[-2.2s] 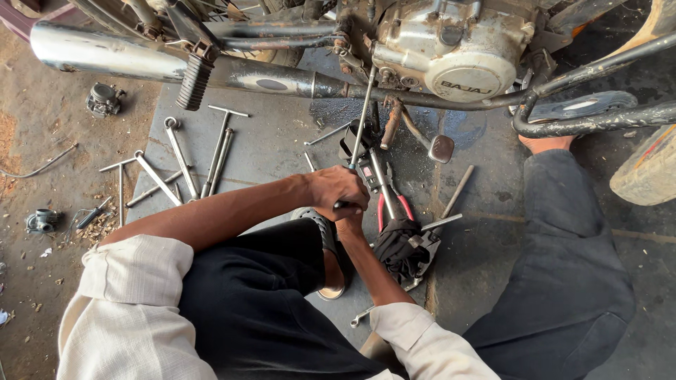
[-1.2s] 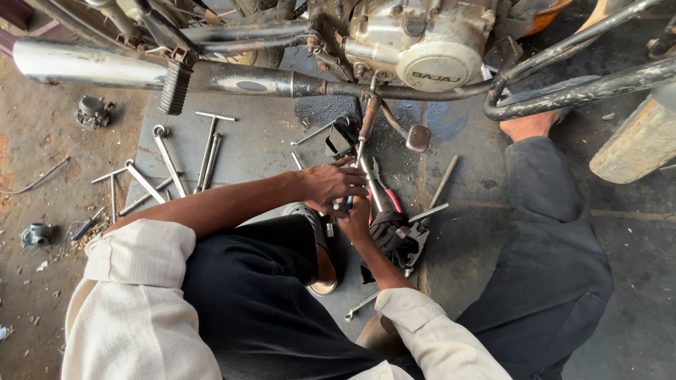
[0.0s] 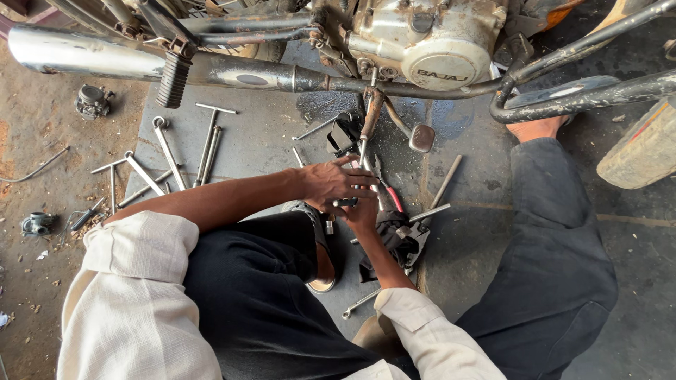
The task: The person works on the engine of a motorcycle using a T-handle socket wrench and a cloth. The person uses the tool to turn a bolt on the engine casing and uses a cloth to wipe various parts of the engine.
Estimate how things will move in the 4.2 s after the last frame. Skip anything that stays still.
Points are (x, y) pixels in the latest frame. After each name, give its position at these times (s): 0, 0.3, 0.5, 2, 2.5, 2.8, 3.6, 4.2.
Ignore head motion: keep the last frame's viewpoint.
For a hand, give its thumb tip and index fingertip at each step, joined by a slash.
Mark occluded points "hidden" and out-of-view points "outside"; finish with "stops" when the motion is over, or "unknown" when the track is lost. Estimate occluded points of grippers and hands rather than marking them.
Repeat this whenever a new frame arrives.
long socket wrench with blue handle: (362, 151) (358, 150) (358, 151) (399, 154) (399, 151) (398, 151) (388, 150) (435, 173)
left hand: (341, 222)/(376, 196) (360, 221)/(363, 214) (349, 210)/(355, 208) (363, 181)/(402, 164) (368, 186)/(403, 163) (364, 209)/(403, 185) (392, 220)/(396, 211) (390, 199)/(411, 174)
right hand: (335, 198)/(354, 184) (327, 198)/(342, 178) (327, 197)/(337, 183) (380, 193)/(388, 196) (380, 190)/(388, 192) (377, 191)/(387, 194) (368, 194)/(372, 189) (415, 207)/(423, 216)

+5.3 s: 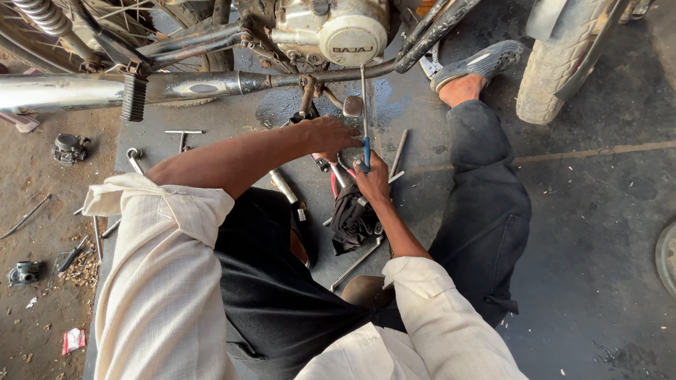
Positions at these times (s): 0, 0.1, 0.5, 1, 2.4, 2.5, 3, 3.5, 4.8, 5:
long socket wrench with blue handle: (365, 127) (365, 127) (367, 130) (365, 129) (364, 136) (364, 136) (370, 132) (365, 129) (394, 121) (392, 120)
left hand: (334, 169)/(363, 146) (336, 169)/(364, 146) (340, 166)/(353, 144) (341, 169)/(351, 146) (379, 207)/(380, 176) (379, 200)/(394, 167) (359, 191)/(380, 171) (340, 195)/(387, 163) (382, 182)/(411, 155) (381, 182)/(410, 151)
right hand: (354, 163)/(361, 161) (354, 163)/(361, 160) (363, 169)/(369, 169) (358, 164)/(363, 167) (358, 171)/(353, 170) (360, 172)/(354, 172) (362, 171)/(369, 165) (355, 176)/(370, 165) (384, 168)/(391, 164) (380, 163)/(389, 158)

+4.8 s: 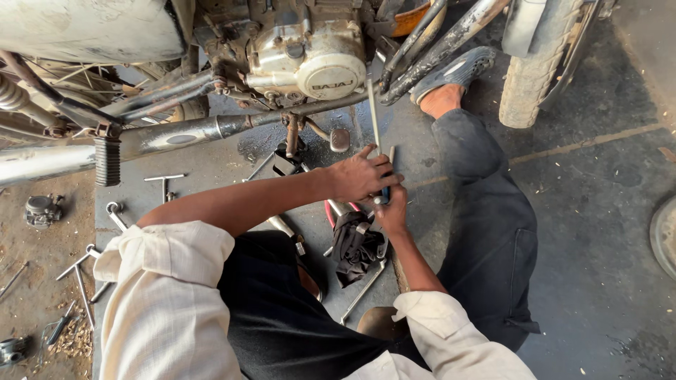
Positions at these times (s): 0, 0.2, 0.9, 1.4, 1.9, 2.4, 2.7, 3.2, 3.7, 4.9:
long socket wrench with blue handle: (377, 146) (375, 145) (377, 141) (374, 141) (374, 145) (381, 140) (382, 134) (374, 140) (385, 124) (364, 112)
left hand: (374, 210)/(400, 178) (373, 211)/(398, 176) (378, 223)/(406, 181) (376, 202)/(400, 190) (375, 207)/(398, 196) (363, 190)/(390, 156) (371, 169)/(394, 146) (372, 173)/(388, 146) (382, 157)/(398, 123) (353, 131)/(381, 120)
right hand: (374, 193)/(380, 187) (369, 190)/(377, 183) (375, 187)/(385, 177) (365, 191)/(374, 178) (368, 188)/(378, 177) (375, 177)/(383, 176) (379, 168)/(391, 171) (360, 185)/(370, 166) (388, 155)/(386, 154) (358, 165)/(360, 152)

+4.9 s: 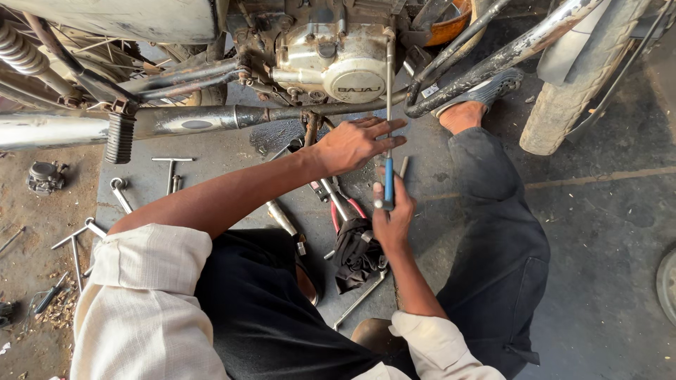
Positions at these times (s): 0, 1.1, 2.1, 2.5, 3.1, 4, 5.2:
left hand: (374, 146)/(404, 139) (426, 214)/(416, 205) (417, 208)/(423, 203) (419, 208)/(413, 202) (379, 236)/(427, 196) (401, 219)/(427, 204) (398, 222)/(425, 208)
right hand: (377, 183)/(380, 169) (381, 187)/(392, 167) (410, 192)/(412, 170) (393, 184)/(400, 165) (385, 206)/(400, 180) (381, 188)/(394, 179) (390, 179)/(401, 170)

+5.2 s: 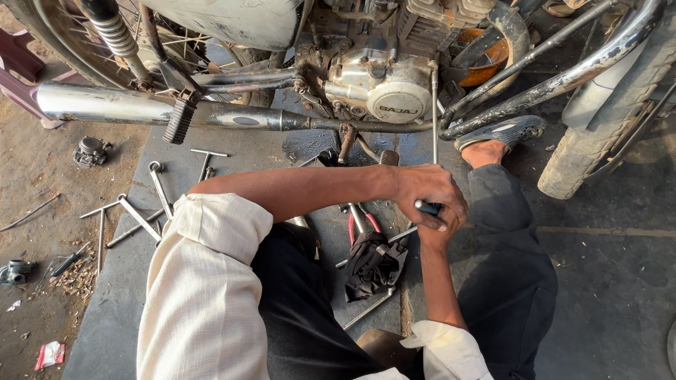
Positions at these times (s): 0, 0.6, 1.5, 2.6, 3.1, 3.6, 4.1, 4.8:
long socket wrench with blue handle: (435, 146) (416, 151) (385, 135) (384, 135) (377, 140) (375, 132) (353, 144) (363, 138)
left hand: (435, 229)/(461, 220) (401, 222)/(438, 184) (365, 203)/(408, 159) (370, 234)/(410, 195) (344, 192)/(382, 161) (352, 195)/(371, 134) (349, 171)/(367, 131) (342, 223)/(378, 170)
right hand: (423, 195)/(434, 188) (393, 207)/(409, 176) (367, 203)/(391, 172) (360, 199)/(372, 175) (351, 210)/(361, 168) (356, 205)/(375, 165) (330, 204)/(350, 163) (346, 197)/(360, 175)

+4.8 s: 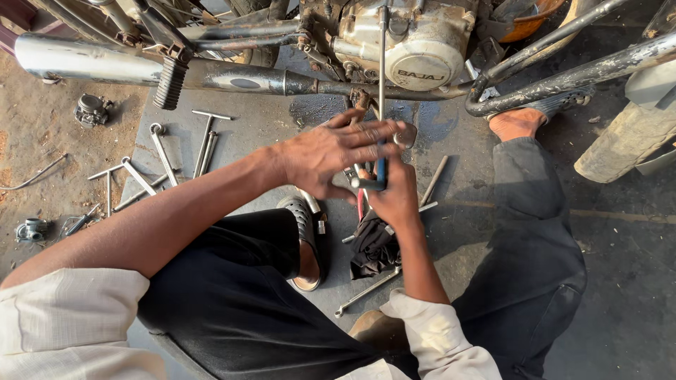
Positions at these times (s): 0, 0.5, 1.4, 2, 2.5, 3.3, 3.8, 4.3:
long socket wrench with blue handle: (381, 106) (374, 111) (348, 111) (338, 103) (344, 110) (335, 119) (347, 120) (346, 131)
left hand: (354, 208)/(399, 149) (391, 210)/(375, 197) (359, 213)/(366, 192) (329, 198)/(359, 157) (337, 191)/(346, 187) (340, 209)/(345, 182) (348, 191)/(359, 159) (332, 201)/(356, 169)
right hand: (359, 174)/(376, 149) (356, 168)/(357, 149) (331, 175)/(338, 158) (319, 165)/(334, 158) (328, 173)/(336, 158) (323, 182)/(335, 164) (330, 169)/(334, 164) (329, 175)/(338, 172)

